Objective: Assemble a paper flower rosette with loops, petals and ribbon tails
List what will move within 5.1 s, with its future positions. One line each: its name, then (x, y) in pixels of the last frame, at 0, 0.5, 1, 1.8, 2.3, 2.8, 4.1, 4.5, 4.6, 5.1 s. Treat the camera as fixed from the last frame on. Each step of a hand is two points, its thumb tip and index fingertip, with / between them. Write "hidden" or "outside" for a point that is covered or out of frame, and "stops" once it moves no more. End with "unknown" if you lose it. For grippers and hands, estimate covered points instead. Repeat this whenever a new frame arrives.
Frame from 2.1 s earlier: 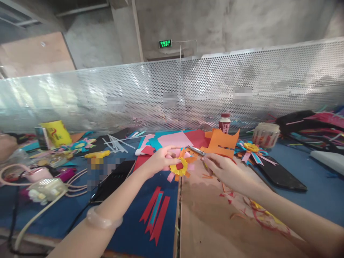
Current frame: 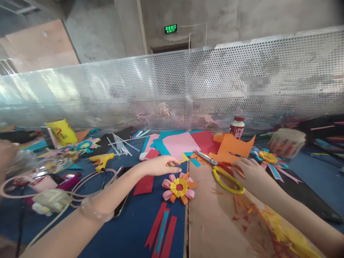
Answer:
yellow hot glue gun: (103, 159) hidden hidden (256, 157) (245, 163) (231, 171) (213, 212) (206, 218) (206, 218) (206, 222)
small orange paper piece: hidden hidden hidden hidden hidden (180, 153) (172, 151) (173, 151) (173, 151) (176, 156)
left hand: (179, 171)/(180, 166) (117, 150)/(114, 148) unknown

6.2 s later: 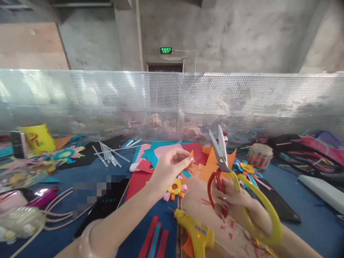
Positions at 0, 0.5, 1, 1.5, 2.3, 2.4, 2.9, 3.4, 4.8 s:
scissors with red and yellow handles: hidden (232, 189) (233, 194) (229, 194) (232, 198) (233, 198) (235, 199) (236, 200) (237, 185)
small orange paper piece: (191, 156) (209, 156) (213, 162) (212, 164) (215, 168) (215, 168) (216, 168) (216, 168) (208, 161)
left hand: (192, 159)/(190, 158) (211, 160)/(205, 159) (214, 163)/(209, 165) (212, 162)/(208, 166) (215, 165)/(212, 169) (216, 165)/(211, 170) (216, 166)/(212, 170) (216, 165)/(212, 169) (209, 161)/(206, 158)

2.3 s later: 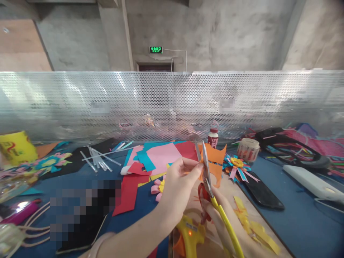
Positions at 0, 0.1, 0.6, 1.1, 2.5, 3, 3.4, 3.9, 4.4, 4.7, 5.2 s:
scissors with red and yellow handles: (211, 195) (211, 195) (212, 196) (213, 196) (219, 181) (219, 189) (215, 194) (214, 196) stops
small orange paper piece: (202, 166) (202, 166) (203, 165) (203, 166) (195, 160) (199, 161) (202, 165) (203, 166) stops
left hand: (202, 163)/(199, 167) (202, 163)/(199, 168) (202, 164)/(200, 168) (202, 163)/(200, 167) (196, 159)/(194, 157) (200, 160)/(197, 159) (204, 163)/(199, 164) stops
right hand: (201, 202)/(204, 203) (201, 203)/(205, 203) (202, 202)/(205, 205) (201, 201)/(205, 204) (206, 189)/(207, 192) (204, 193)/(201, 197) (197, 192)/(200, 200) (195, 192)/(199, 201) (200, 194)/(201, 202) (203, 195)/(199, 199) (202, 196)/(199, 203)

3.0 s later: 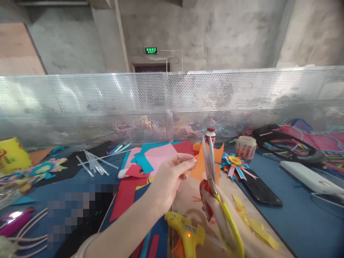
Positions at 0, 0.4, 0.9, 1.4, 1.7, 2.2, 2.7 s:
scissors with red and yellow handles: (214, 191) (211, 195) (211, 197) (212, 199) (212, 199) (212, 199) (207, 169)
small orange paper piece: (195, 161) (198, 165) (199, 167) (200, 168) (200, 169) (200, 169) (181, 168)
left hand: (196, 160)/(194, 160) (200, 164)/(196, 164) (201, 164)/(196, 165) (202, 165)/(197, 165) (202, 165)/(198, 165) (202, 165)/(198, 165) (183, 165)/(182, 162)
right hand: (202, 193)/(199, 197) (195, 193)/(199, 201) (193, 192)/(198, 202) (197, 195)/(200, 203) (201, 196)/(197, 200) (200, 196)/(198, 204) (208, 173)/(214, 175)

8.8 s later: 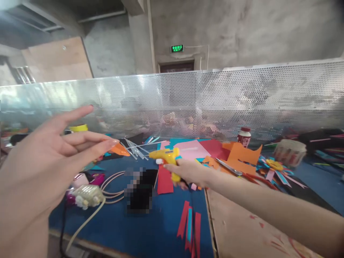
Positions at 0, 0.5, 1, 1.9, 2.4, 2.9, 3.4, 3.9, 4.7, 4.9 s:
pink, orange and yellow paper rosette: (195, 185) (195, 185) (195, 185) (204, 178) (204, 178) (210, 177) (212, 178) (212, 178) (214, 173) (215, 173)
yellow hot glue gun: (169, 158) (133, 165) stops
small orange paper piece: (170, 166) (135, 157) (185, 165) (219, 161) (221, 161) (218, 169) (216, 173) (216, 173) (220, 171) (220, 171)
right hand: (164, 166)/(169, 177) (132, 154)/(133, 156) (185, 162)/(186, 164) (222, 161)/(222, 166) (225, 160)/(224, 163) (223, 168)/(223, 170) (221, 172)/(220, 174) (220, 172)/(219, 175) (226, 171)/(227, 175) (226, 172)/(225, 175)

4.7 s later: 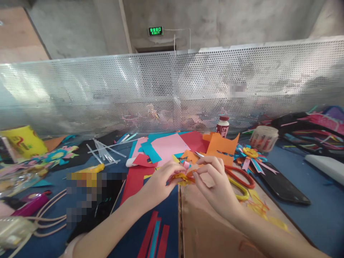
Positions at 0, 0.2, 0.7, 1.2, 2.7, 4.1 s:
pink, orange and yellow paper rosette: (183, 177) (183, 177) (184, 176) (184, 176) (182, 185) (183, 189)
left hand: (178, 178)/(186, 173) (178, 178)/(187, 174) (178, 178)/(187, 174) (179, 179)/(187, 173) (184, 182)/(183, 173) (187, 183)/(185, 169)

